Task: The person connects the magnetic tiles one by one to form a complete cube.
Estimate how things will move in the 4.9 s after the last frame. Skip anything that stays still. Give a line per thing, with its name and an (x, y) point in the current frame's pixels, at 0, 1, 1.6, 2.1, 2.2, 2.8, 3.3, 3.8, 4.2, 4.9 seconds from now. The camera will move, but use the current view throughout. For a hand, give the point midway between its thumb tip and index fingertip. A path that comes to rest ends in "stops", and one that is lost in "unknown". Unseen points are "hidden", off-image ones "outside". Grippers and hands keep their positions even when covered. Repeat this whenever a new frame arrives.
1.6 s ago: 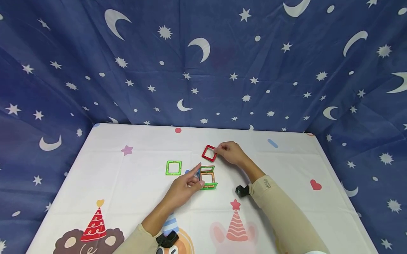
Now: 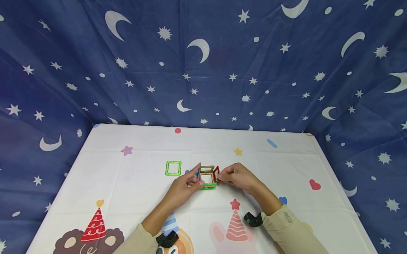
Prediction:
right hand: (218, 179) (215, 180) (213, 176) (213, 176) (213, 176) (212, 176) (212, 173) stops

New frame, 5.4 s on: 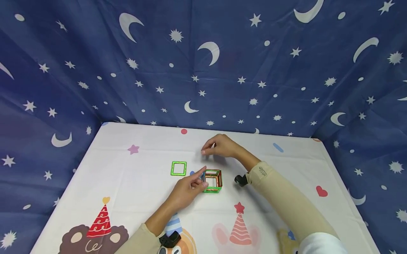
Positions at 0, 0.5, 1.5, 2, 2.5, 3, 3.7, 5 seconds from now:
red square magnetic tile: (220, 180) (215, 188) (218, 189) (223, 188) stops
green square magnetic tile: (179, 169) (178, 169) (199, 154) (220, 175) (218, 183) stops
multicolored magnetic tile cube assembly: (212, 181) (208, 188) (210, 190) (215, 187) stops
left hand: (206, 175) (202, 181) (205, 182) (210, 179) stops
right hand: (201, 154) (183, 163) (205, 153) (226, 172) (222, 178) (219, 176) (219, 186) (221, 184)

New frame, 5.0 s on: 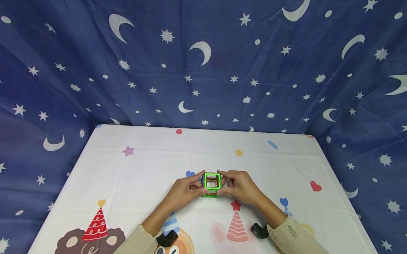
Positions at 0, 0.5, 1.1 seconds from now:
right hand: (216, 183) (217, 188) (218, 192)

